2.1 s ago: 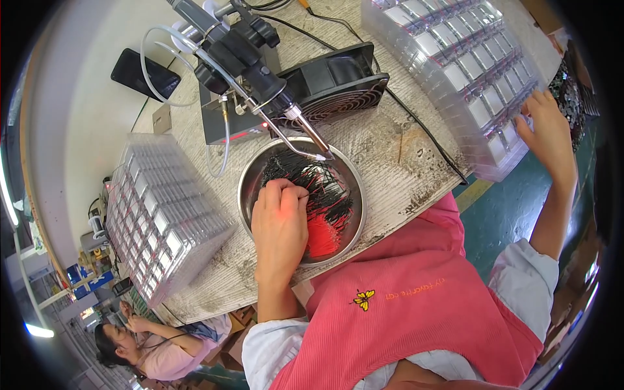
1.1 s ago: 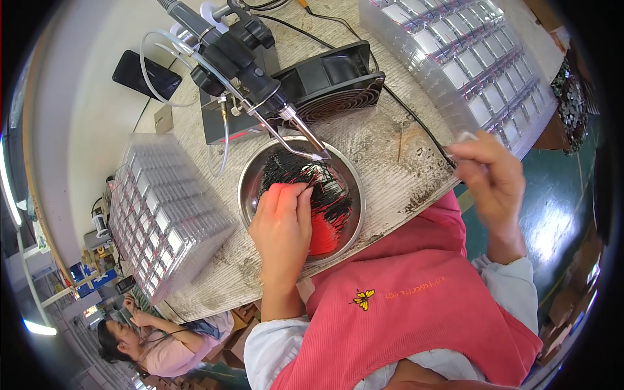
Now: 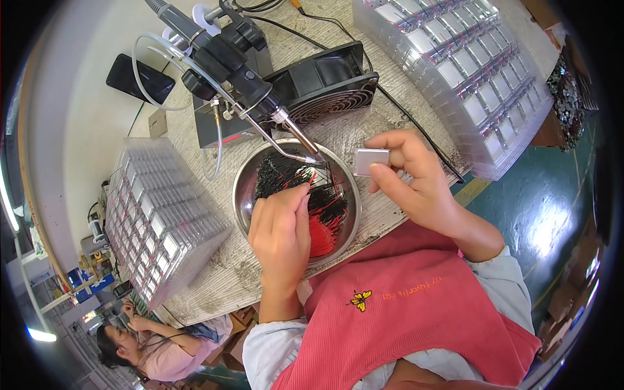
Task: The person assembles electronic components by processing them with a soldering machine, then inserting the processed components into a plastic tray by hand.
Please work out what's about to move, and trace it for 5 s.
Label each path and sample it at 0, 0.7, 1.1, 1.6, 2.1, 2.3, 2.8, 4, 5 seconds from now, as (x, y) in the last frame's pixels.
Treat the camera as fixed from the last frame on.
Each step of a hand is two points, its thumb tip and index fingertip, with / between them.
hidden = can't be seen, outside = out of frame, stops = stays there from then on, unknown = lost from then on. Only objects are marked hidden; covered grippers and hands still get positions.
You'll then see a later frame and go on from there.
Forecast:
silver battery cell: (371, 162) (351, 154) (350, 158) (352, 158) (351, 159) (351, 161) (349, 160) (349, 166) (349, 169)
left hand: (304, 196)/(305, 187) (307, 193)/(310, 179) (309, 191)/(311, 179) (311, 191)/(313, 177) (312, 191)/(315, 178) (313, 191)/(315, 179) (310, 191)/(314, 180) (301, 189)/(299, 180) unknown
right hand: (374, 170)/(370, 143) (355, 165)/(350, 136) (356, 168)/(351, 140) (356, 169)/(352, 144) (355, 170)/(353, 143) (354, 170)/(353, 144) (355, 169)/(353, 145) (352, 173)/(351, 151) (352, 174)/(350, 153)

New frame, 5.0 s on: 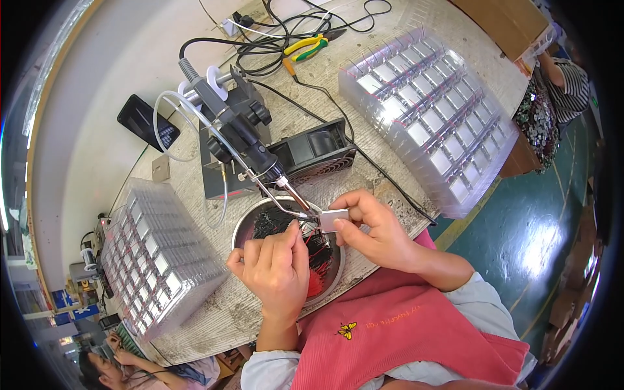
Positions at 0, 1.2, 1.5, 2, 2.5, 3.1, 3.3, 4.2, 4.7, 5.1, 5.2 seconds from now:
silver battery cell: (333, 220) (317, 220) (322, 220) (356, 214) (501, 157) (485, 161) (479, 159) stops
silver battery cell: (490, 146) (490, 146) (490, 146) (490, 146) (490, 146) (490, 146) (488, 147) (382, 222) (341, 216) stops
right hand: (337, 224)/(334, 207) (323, 227)/(320, 209) (324, 226)/(324, 210) (352, 225)/(354, 210) (493, 161)/(498, 157) (487, 161)/(490, 153) (488, 148)/(493, 141) (377, 228)/(378, 215) (339, 227)/(335, 202) stops

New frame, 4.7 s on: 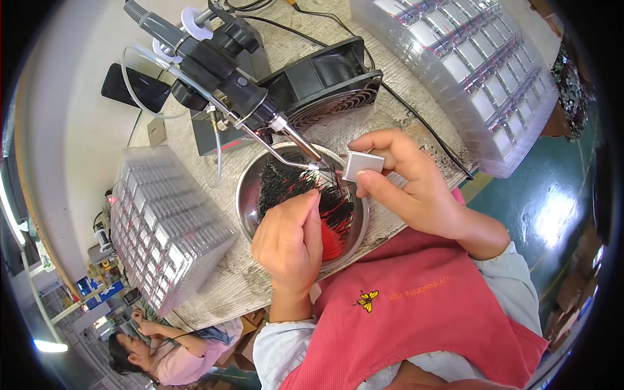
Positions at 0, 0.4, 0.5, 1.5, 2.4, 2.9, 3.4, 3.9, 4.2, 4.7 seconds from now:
silver battery cell: (364, 167) (360, 166) (359, 165) (357, 163) (371, 146) (378, 139) (353, 169) (354, 172) stops
left hand: (313, 200)/(311, 194) (312, 197)/(311, 188) (313, 195)/(313, 187) (316, 186)/(316, 177) (319, 186)/(319, 179) (310, 190)/(309, 184) (317, 193)/(317, 189) (319, 192)/(319, 186) stops

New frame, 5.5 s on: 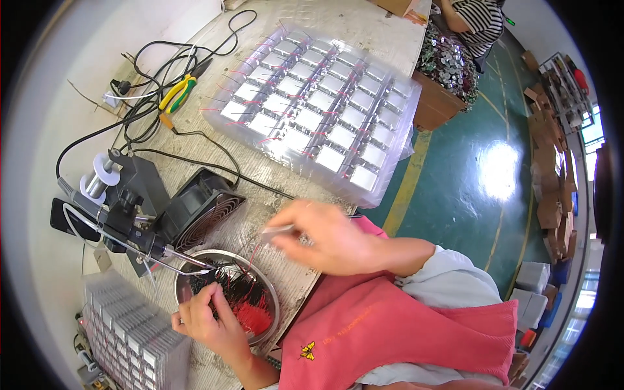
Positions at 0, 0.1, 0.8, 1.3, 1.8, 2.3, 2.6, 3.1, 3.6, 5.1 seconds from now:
silver battery cell: (279, 231) (342, 184) (388, 117) stops
silver battery cell: (395, 100) (395, 100) (395, 100) (395, 100) (400, 97) (391, 121) (302, 239) (292, 260) (289, 255) (234, 256)
left hand: (218, 289)/(216, 287) (215, 293)/(213, 291) (211, 296)/(206, 292) (205, 301)/(201, 298) (207, 299)/(203, 297) (212, 299)/(206, 295) (210, 299)/(203, 295) (231, 280)/(226, 278) (229, 285)/(222, 284) (222, 282)/(215, 283)
right hand: (280, 239)/(276, 222) (326, 187)/(328, 171) (398, 119)/(396, 111) (393, 102)/(397, 94) (398, 100)/(403, 91) (393, 121)/(392, 115) (308, 244)/(308, 233) (295, 269)/(296, 257) (289, 266)/(291, 254) (243, 262)/(231, 239)

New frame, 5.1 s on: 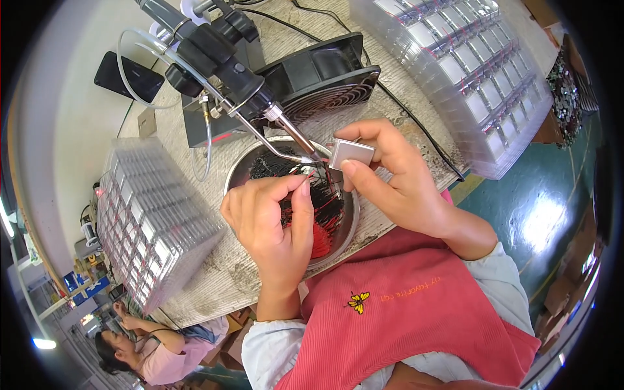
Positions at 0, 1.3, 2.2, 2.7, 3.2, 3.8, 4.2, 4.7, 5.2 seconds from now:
silver battery cell: (352, 156) hidden (374, 134) (347, 165) (346, 167) (348, 168) (348, 169) (346, 171) (355, 168)
left hand: (304, 184)/(298, 182) (311, 179)/(305, 178) (303, 180)/(296, 180) (309, 177)/(301, 175) (311, 176)/(304, 174) (313, 176)/(307, 172) (315, 177)/(307, 173) (313, 179)/(306, 175) (307, 184)/(303, 181)

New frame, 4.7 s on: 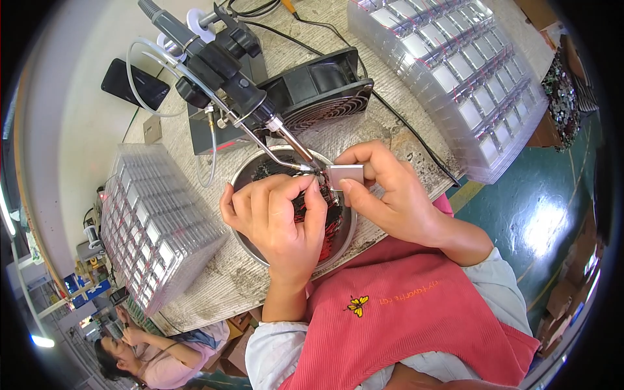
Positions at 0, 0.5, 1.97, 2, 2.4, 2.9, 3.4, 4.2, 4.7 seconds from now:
silver battery cell: (345, 177) (353, 175) (531, 98) stops
silver battery cell: (535, 89) (535, 89) (530, 88) (528, 87) (536, 87) (537, 84) (437, 160) (399, 190) (381, 181)
left hand: (314, 185)/(307, 181) (307, 189)/(303, 187) (267, 204)/(263, 202) (265, 206)/(261, 203) (261, 200)/(256, 192) (272, 199)/(268, 195) (281, 206)/(277, 204) (280, 209)/(275, 206) (274, 207)/(271, 204)
right hand: (345, 186)/(344, 160) (356, 183)/(355, 162) (528, 91)/(533, 86) (528, 91)/(534, 85) (537, 89)/(541, 79) (537, 90)/(536, 84) (430, 167)/(434, 154) (390, 200)/(396, 184) (373, 193)/(373, 174)

